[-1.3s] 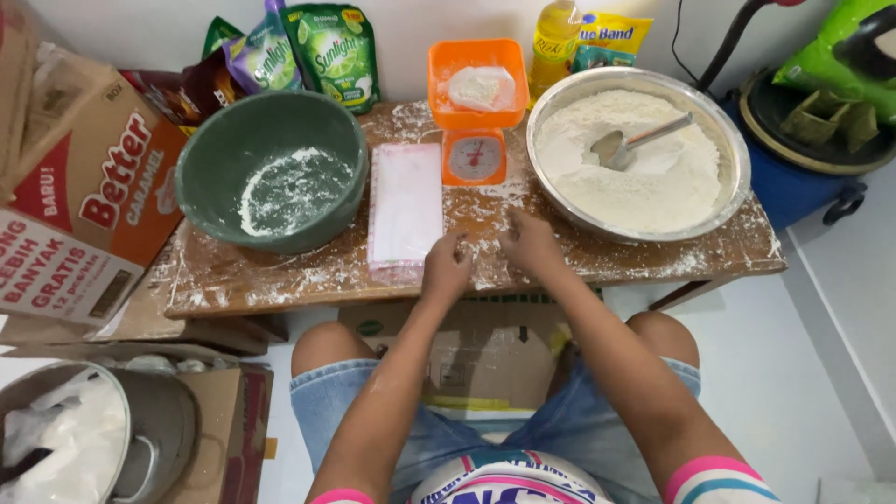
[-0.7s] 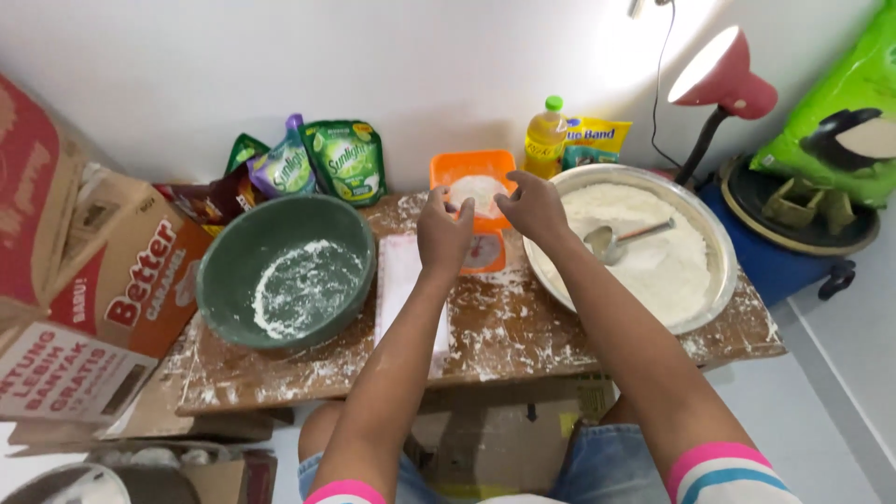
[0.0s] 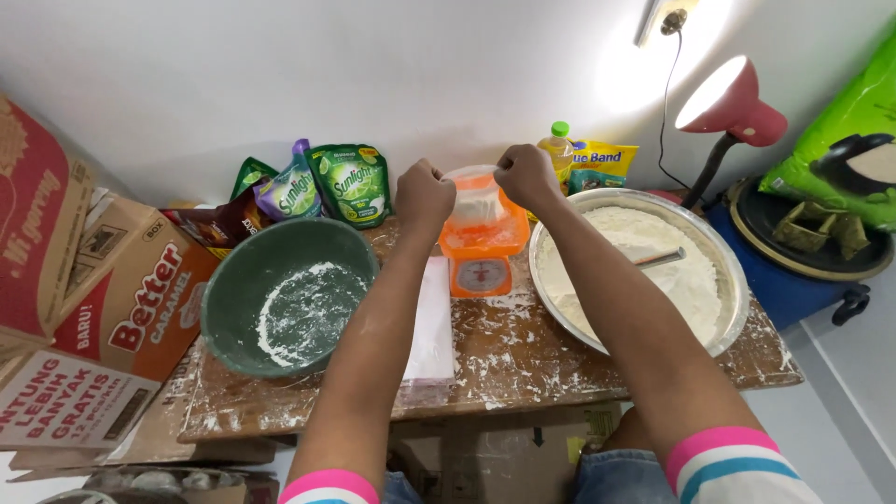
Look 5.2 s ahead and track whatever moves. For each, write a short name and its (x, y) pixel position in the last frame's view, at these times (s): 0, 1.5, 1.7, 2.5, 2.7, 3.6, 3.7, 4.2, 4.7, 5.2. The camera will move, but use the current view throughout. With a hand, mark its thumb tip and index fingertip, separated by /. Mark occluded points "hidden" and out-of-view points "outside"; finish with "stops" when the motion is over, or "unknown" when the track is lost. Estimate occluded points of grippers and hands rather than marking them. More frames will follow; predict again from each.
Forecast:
small clear plastic bag of flour: (475, 199) (574, 251) (573, 249) (593, 258) (588, 256) (600, 264) (599, 262) (597, 260) (593, 254) (591, 257)
metal flour scoop: (637, 263) (637, 263) (637, 263) (622, 281) (619, 279) (673, 275) (671, 275) (667, 276) (662, 256) (628, 239)
left hand: (441, 185)/(442, 186) (569, 253)/(564, 249) (563, 248)/(562, 257) (575, 252)/(573, 256) (569, 251)/(564, 256) (582, 254)/(574, 258) (583, 253)/(573, 259) (579, 252)/(573, 257) (592, 258)/(587, 261) (583, 261)/(584, 260)
right hand: (496, 170)/(497, 168) (586, 225)/(580, 220) (583, 226)/(579, 219) (632, 270)/(630, 272) (634, 269)/(635, 274) (694, 283)/(693, 266) (690, 285)/(687, 271) (690, 289)/(687, 272) (689, 268)/(689, 249) (653, 217)/(646, 212)

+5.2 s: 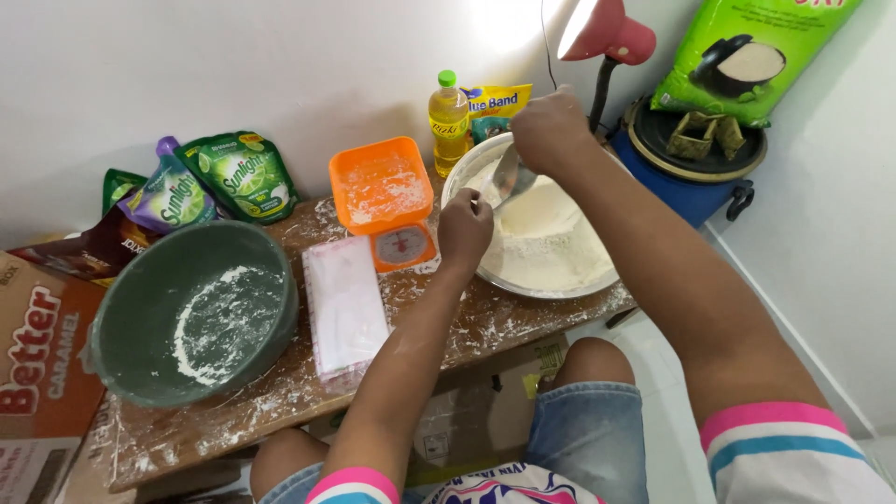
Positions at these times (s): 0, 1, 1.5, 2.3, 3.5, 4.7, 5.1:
small clear plastic bag of flour: (490, 196) (493, 198) (488, 203) (481, 205) (487, 166) (353, 155) (361, 175)
metal flour scoop: (514, 171) (530, 210) (537, 206) stops
left hand: (481, 202)/(484, 201) (475, 202)/(475, 198) (482, 197)/(461, 207) (463, 210)/(462, 212) (459, 146)/(460, 149) (319, 136)/(327, 146) (333, 161)/(338, 171)
right hand: (536, 144)/(530, 141) (537, 188)/(536, 181) (496, 178)/(490, 174) (486, 183)/(492, 183) (505, 139)/(508, 136) (375, 122)/(384, 122) (388, 144)/(393, 144)

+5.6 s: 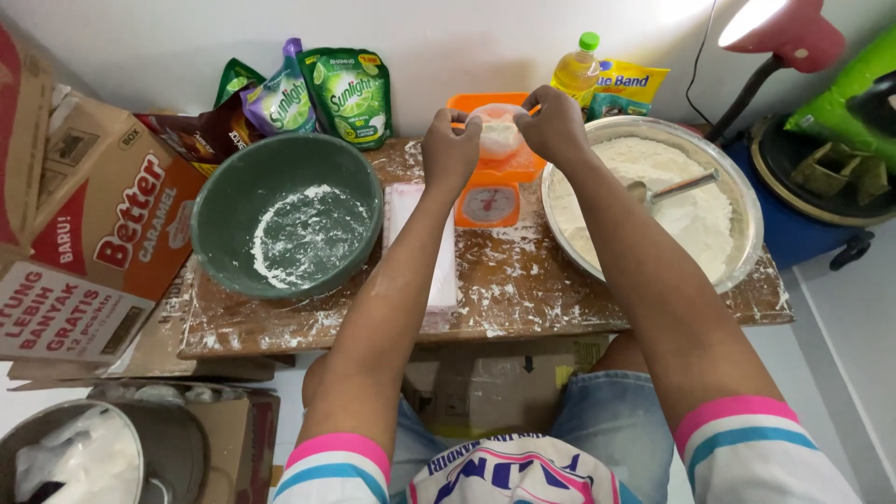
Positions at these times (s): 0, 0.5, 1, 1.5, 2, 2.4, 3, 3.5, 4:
left hand: (476, 117)/(470, 126) (477, 162)/(464, 159) (480, 237)/(470, 231) (486, 322)/(486, 309) (490, 328)/(493, 315) stops
right hand: (515, 114)/(525, 111) (519, 149)/(525, 131) (529, 213)/(534, 193) (514, 316)/(512, 293) stops

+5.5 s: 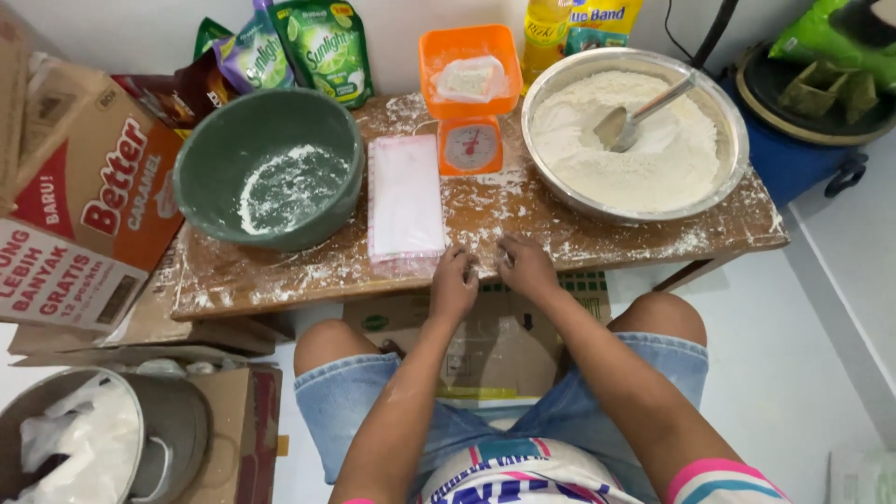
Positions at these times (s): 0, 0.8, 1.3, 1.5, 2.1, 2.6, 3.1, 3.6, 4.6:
small clear plastic bag of flour: (469, 80) (469, 80) (470, 66) (469, 56) (564, 23) (579, 90) (581, 120) (581, 125) (589, 129)
left hand: (475, 273)/(477, 263) (459, 77)/(437, 78) (452, 49)/(443, 57) (445, 30)/(447, 35) outside/(539, 14) (563, 79)/(562, 68) (571, 106)/(567, 117) (572, 110)/(567, 119) (580, 115)/(574, 120)
right hand: (499, 262)/(498, 242) (485, 88)/(500, 60) (493, 56)/(484, 46) (489, 36)/(485, 30) outside (604, 65)/(591, 65) (586, 105)/(596, 102) (599, 114)/(597, 127) (641, 124)/(641, 144)

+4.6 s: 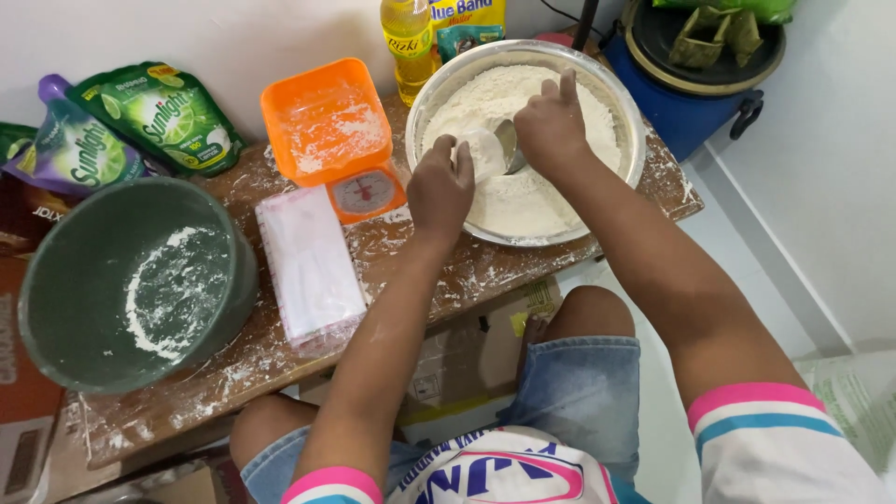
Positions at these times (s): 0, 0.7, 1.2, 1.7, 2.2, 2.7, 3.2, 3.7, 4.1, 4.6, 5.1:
small clear plastic bag of flour: (480, 153) (476, 155) (478, 152) (480, 148) (468, 150) (456, 141) (470, 143) (468, 144) (470, 144) (463, 141) (450, 133)
metal flour scoop: (517, 140) (533, 136) (543, 131) (579, 109) (524, 124) (470, 116) (529, 74) (508, 140) stops
left hand: (463, 146)/(460, 149) (464, 172)/(444, 164) (460, 167)/(447, 164) (459, 167)/(455, 157) (462, 176)/(461, 158) (458, 165)/(448, 148) (456, 168)/(448, 150) (454, 174)/(450, 158) (457, 173)/(453, 158) (444, 167)/(442, 152) (451, 147)/(429, 143)
right hand: (534, 128)/(539, 149) (573, 124)/(554, 126) (586, 125)/(568, 119) (607, 118)/(615, 96) (553, 123)/(552, 108) (505, 75)/(505, 87) (591, 44)/(551, 46) (525, 127)/(525, 127) (482, 130)/(482, 113) (487, 108)/(483, 110) (468, 110)/(466, 104)

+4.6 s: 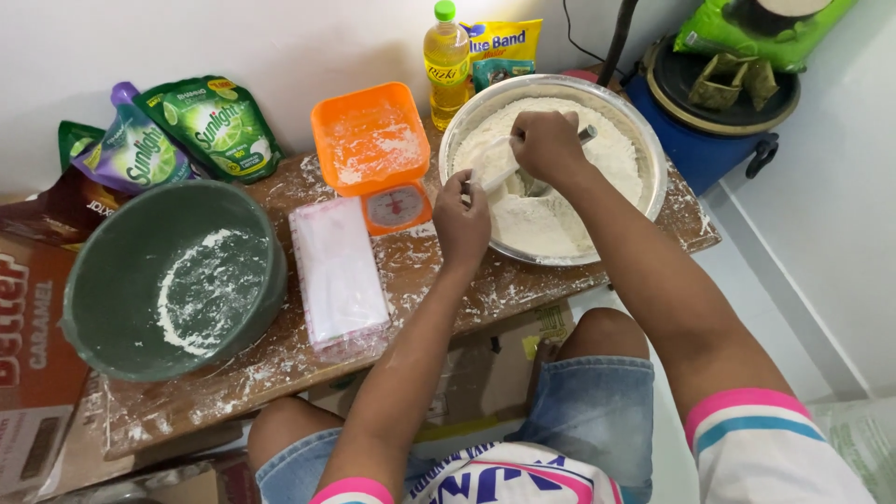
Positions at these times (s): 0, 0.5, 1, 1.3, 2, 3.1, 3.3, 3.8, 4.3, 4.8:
small clear plastic bag of flour: (493, 165) (480, 157) (493, 127) (497, 91) (373, 71) (359, 130) (360, 142) (363, 150) stops
left hand: (475, 188)/(474, 174) (484, 170)/(462, 165) (459, 118)/(463, 114) (462, 62)/(470, 64) (326, 34)/(338, 39) (337, 135)/(330, 124) (345, 157)/(334, 145) (344, 189)/(342, 173) (393, 265)/(389, 252) (413, 325)/(412, 311)
right hand: (517, 136)/(513, 138) (499, 137)/(497, 132) (517, 102)/(516, 103) (530, 58)/(531, 60) (409, 27)/(416, 34) (388, 110)/(397, 105) (391, 129)/(399, 120) (400, 149)/(407, 132) (425, 232)/(425, 214) (437, 310)/(430, 296)

